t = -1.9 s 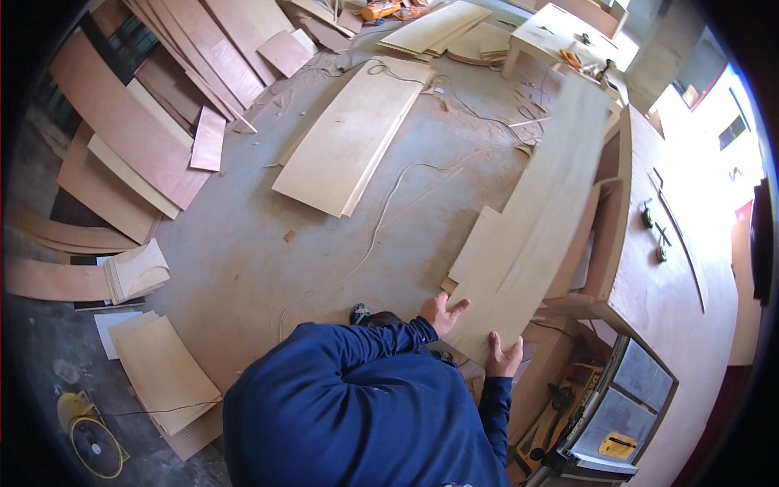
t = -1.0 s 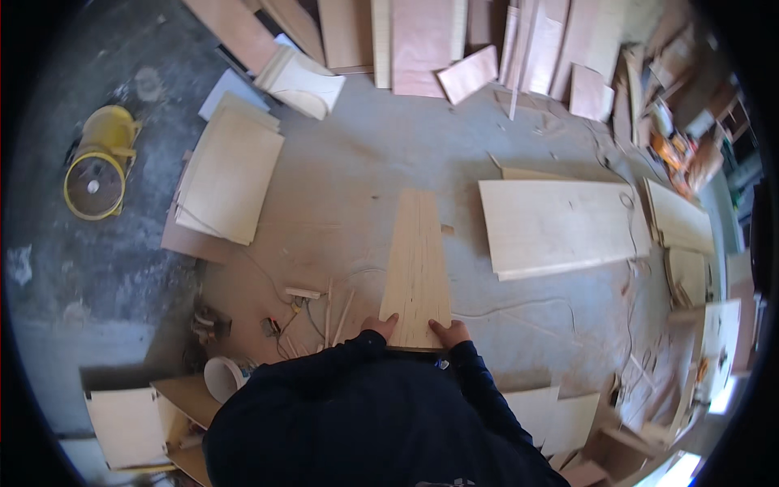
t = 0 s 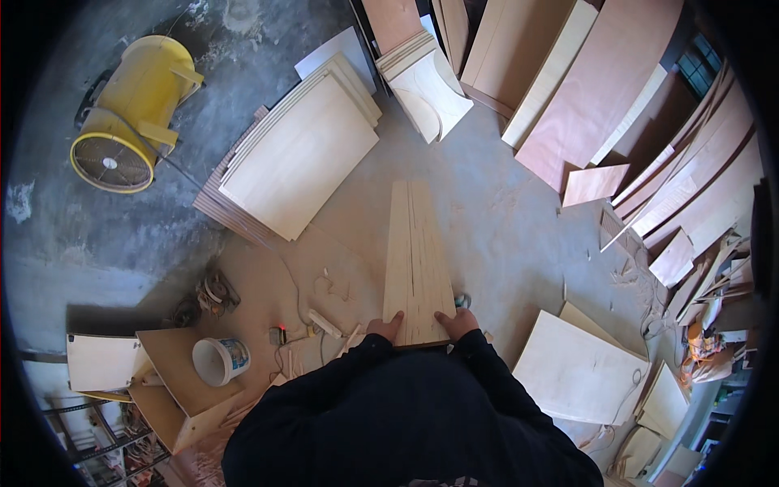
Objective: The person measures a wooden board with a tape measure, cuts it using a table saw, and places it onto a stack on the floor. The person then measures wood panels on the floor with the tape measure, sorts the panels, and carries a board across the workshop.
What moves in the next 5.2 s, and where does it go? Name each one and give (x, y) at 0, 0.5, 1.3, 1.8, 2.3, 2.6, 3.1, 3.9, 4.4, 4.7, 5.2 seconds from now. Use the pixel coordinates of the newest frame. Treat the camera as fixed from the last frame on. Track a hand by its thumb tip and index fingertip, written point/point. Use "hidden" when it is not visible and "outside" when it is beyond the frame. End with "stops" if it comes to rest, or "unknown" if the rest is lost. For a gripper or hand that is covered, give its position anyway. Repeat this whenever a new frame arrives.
long narrow pale board with saw cuts: (415, 261) (402, 199) (327, 112) (303, 108) (299, 111) (296, 113) (309, 104) stops
left hand: (405, 312)/(385, 327) (391, 237)/(378, 258) (267, 92)/(277, 95) (242, 71)/(256, 74) (238, 76)/(249, 77) (234, 77)/(242, 78) (314, 160)/(314, 161) (384, 216)/(383, 214) (389, 217)/(380, 218) (422, 185)/(417, 188) (474, 154)/(473, 162)
right hand: (438, 314)/(452, 316) (417, 216)/(432, 226) (392, 140)/(399, 144) (456, 240)/(459, 256) (460, 257)/(459, 268) (462, 260)/(461, 270) (445, 296)/(448, 305) (500, 359)/(502, 362) (472, 369)/(472, 373) (484, 341)/(483, 346) (537, 298)/(534, 305)

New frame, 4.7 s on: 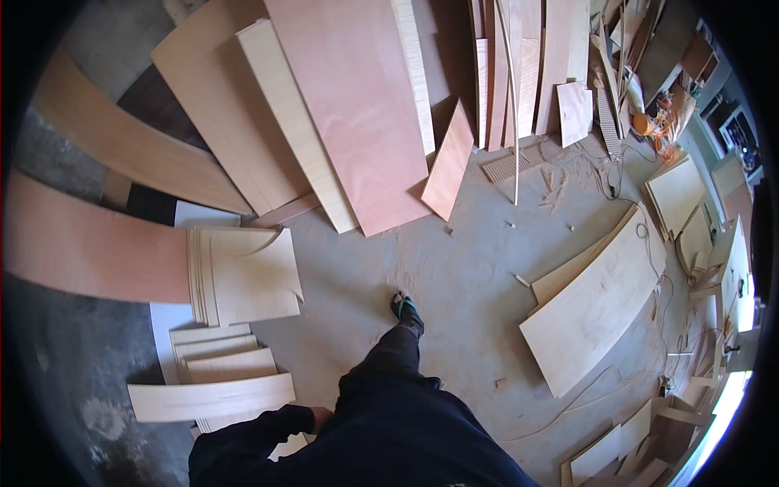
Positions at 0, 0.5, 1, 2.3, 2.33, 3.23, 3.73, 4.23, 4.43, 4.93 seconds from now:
large pinkish plywood sheet: (353, 91) (353, 91) (353, 91) (298, 32) (296, 30) (182, 90) (183, 110) (173, 97) (167, 91) (185, 95)
left hand: (335, 432)/(334, 426) (334, 397)/(341, 392) (344, 245)/(335, 239) (288, 104)/(283, 120) (285, 109)/(280, 123) (112, 129)/(116, 123) (117, 142)/(120, 138) (153, 160)/(154, 160) (152, 152)/(155, 153) (154, 138)/(158, 139)
right hand: (497, 426)/(500, 422) (505, 366)/(508, 363) (492, 205)/(492, 195) (396, 35)/(395, 38) (394, 35)/(393, 39) (200, 22)/(201, 24) (193, 39)/(190, 44) (214, 76)/(216, 78) (220, 79)/(225, 74) (262, 56)/(271, 32)

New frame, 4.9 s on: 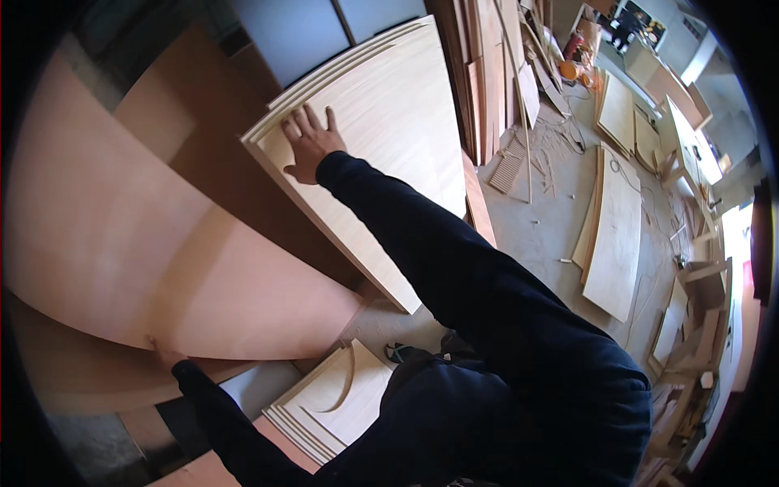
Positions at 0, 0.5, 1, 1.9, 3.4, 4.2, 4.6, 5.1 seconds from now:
large pinkish plywood sheet: (152, 256) (173, 219) (654, 406) stops
silver tape measure with yellow blade: hidden hidden hidden hidden (731, 350) (731, 350) (727, 347) (719, 362)
left hand: (150, 339)/(151, 332) (256, 308)/(251, 304) (382, 390)/(386, 390) (453, 300)/(446, 300) (661, 338)/(656, 336) (685, 329)/(682, 328) (672, 360)/(670, 360) (639, 424)/(635, 427)
right hand: (289, 165)/(288, 119) (302, 154)/(302, 106) (436, 328)/(438, 313) (485, 385)/(469, 396) (599, 422)/(595, 422) (712, 365)/(714, 363) (719, 346)/(724, 346) (717, 359)/(717, 360)

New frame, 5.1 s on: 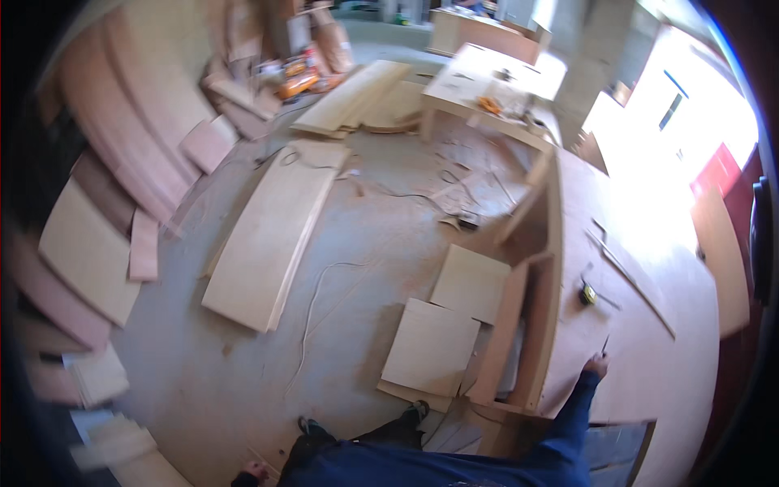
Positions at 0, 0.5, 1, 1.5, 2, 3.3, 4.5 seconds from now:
silver tape measure with yellow blade: (601, 360) (218, 380) (165, 346) (132, 244) (117, 197) (72, 229) (54, 211)
left hand: (262, 458)/(264, 463) (243, 382)/(246, 374) (195, 355)/(195, 361) (122, 421)/(123, 423) (120, 355)/(123, 357) (137, 318)/(143, 321) (135, 322)/(143, 325)
right hand: (598, 353)/(603, 353) (242, 382)/(239, 366) (185, 356)/(186, 349) (196, 240)/(197, 240) (122, 196)/(125, 193) (74, 227)/(75, 227) (56, 210)/(54, 208)

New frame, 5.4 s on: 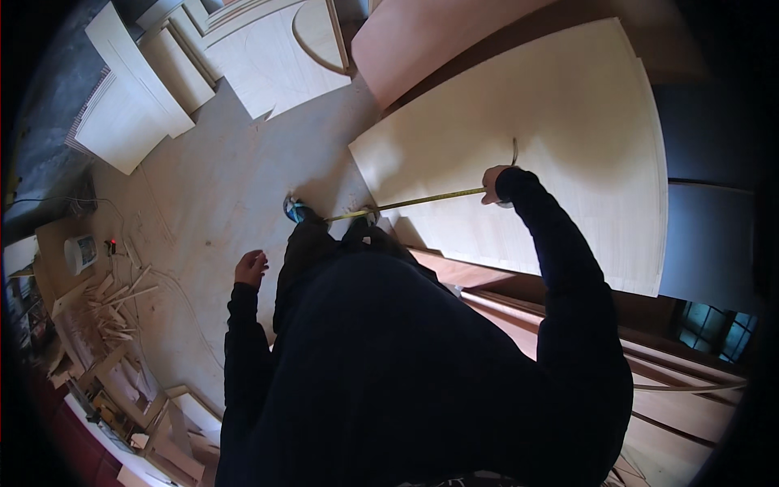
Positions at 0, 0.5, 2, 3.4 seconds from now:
silver tape measure with yellow blade: (502, 191) (446, 260) (266, 356) (145, 357)
wide pale wood panel: (523, 158) (523, 158) (509, 145) (74, 331)
left hand: (262, 254)/(262, 251) (311, 239)/(304, 229) (268, 343)/(269, 346) (131, 360)/(134, 350)
right hand: (487, 203)/(495, 192) (427, 263)/(421, 248) (619, 98)/(644, 101) unknown

